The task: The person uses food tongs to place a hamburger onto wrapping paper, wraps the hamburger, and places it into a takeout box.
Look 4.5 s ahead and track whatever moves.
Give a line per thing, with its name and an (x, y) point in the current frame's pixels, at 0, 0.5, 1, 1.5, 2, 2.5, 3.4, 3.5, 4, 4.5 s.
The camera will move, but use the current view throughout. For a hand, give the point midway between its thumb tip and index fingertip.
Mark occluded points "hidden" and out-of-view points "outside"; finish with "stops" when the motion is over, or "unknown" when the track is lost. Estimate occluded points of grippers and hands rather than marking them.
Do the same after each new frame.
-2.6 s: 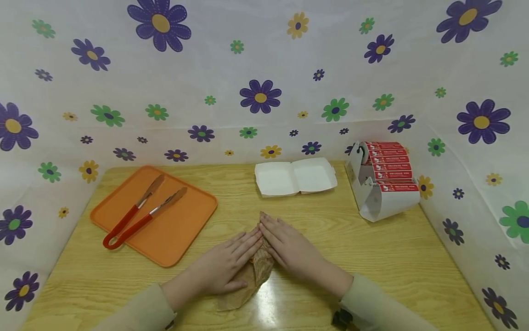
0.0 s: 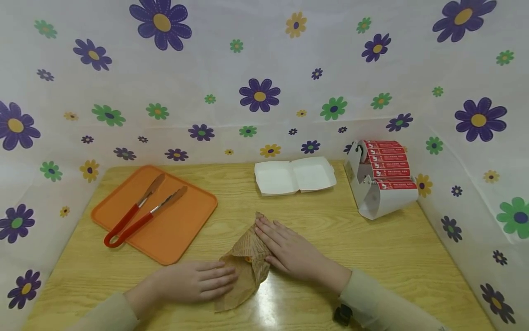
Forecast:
hamburger in brown wrapping paper: (248, 261) (248, 261) (248, 261) (252, 256) (256, 254) (258, 253) stops
left hand: (229, 284) (228, 285) (232, 276) (239, 257) (251, 241) (257, 236) (259, 234) stops

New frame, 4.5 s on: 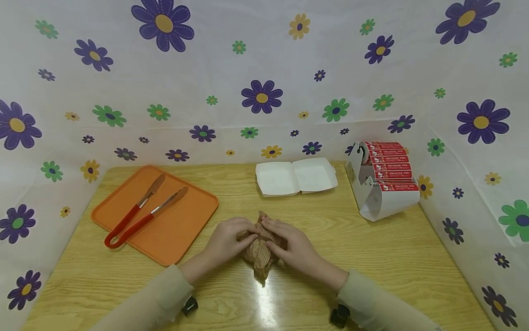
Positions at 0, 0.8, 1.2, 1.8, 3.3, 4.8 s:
hamburger in brown wrapping paper: (260, 251) (261, 251) (260, 251) (261, 251) (267, 246) (272, 242)
left hand: (261, 232) (262, 233) (261, 232) (260, 232) (262, 242) (265, 253)
right hand: (266, 231) (266, 231) (268, 233) (266, 233) (272, 225) (336, 194)

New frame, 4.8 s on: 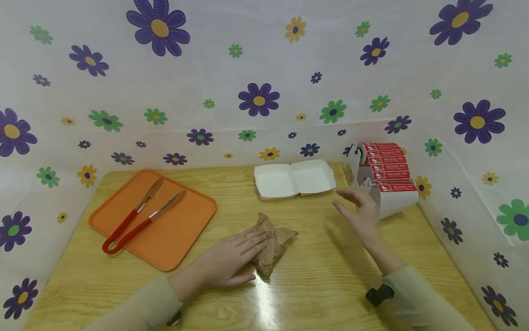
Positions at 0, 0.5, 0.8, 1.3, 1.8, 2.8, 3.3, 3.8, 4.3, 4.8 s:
red sticker label: (398, 188) (398, 188) (391, 188) (389, 188) (389, 188) (393, 187) (411, 186) (353, 197) (317, 216) (288, 229)
right hand: (334, 195) (375, 182) (379, 185) (378, 188) (379, 187) (382, 186) (399, 182) (353, 193) (318, 199) (286, 212)

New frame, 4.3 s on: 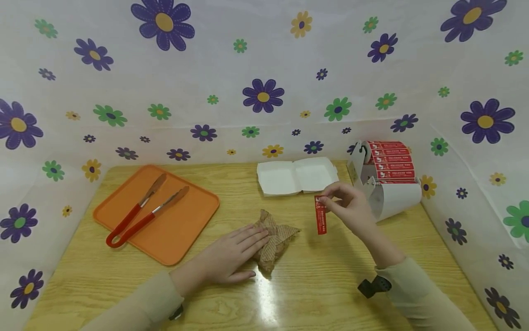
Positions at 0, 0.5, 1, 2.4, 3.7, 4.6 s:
red sticker label: (321, 215) (292, 227) (275, 231) (272, 236) (274, 239) (266, 229)
right hand: (321, 197) (289, 209) (271, 216) (262, 220) (275, 235) (277, 239)

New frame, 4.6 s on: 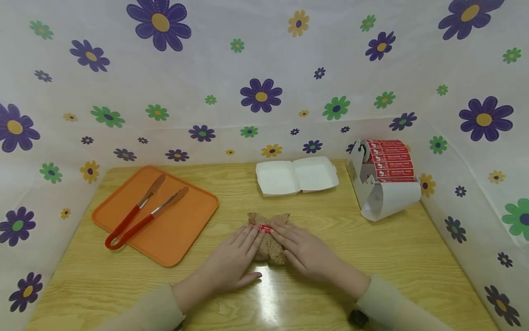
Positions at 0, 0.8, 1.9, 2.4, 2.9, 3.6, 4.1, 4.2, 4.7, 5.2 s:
hamburger in brown wrapping paper: (269, 240) (265, 237) (263, 237) (263, 238) hidden hidden hidden (263, 238) (259, 240) (255, 240)
white clamshell takeout box: (297, 177) (297, 177) (297, 177) (297, 177) (297, 177) (297, 176) (296, 175) (296, 174) (301, 182) (306, 189)
right hand: (277, 239) (276, 237) (287, 219) (302, 197) (322, 192) (327, 182) (326, 179) (325, 180) (333, 181) (336, 178)

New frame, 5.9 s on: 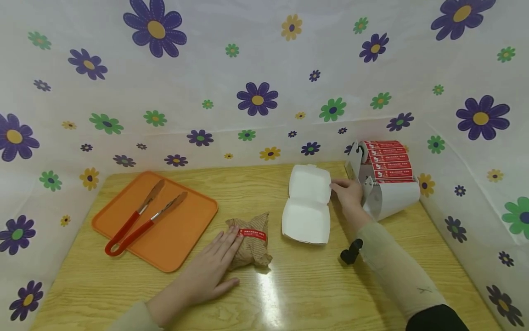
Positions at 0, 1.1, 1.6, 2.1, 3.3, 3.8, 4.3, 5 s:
hamburger in brown wrapping paper: (250, 242) (253, 234) (254, 235) (254, 234) (251, 234) (251, 235) (251, 235) (253, 230)
red sticker label: (252, 234) (257, 227) (256, 226) (256, 227) (252, 226) (252, 226) (252, 226) (254, 221)
white clamshell takeout box: (308, 203) (307, 219) stops
left hand: (244, 254) (249, 245) (248, 242) (245, 237) (240, 230) (240, 235) (240, 231) (242, 223)
right hand: (331, 181) (323, 188) (325, 190) (310, 198) (266, 225) (265, 231) (264, 234) (267, 225)

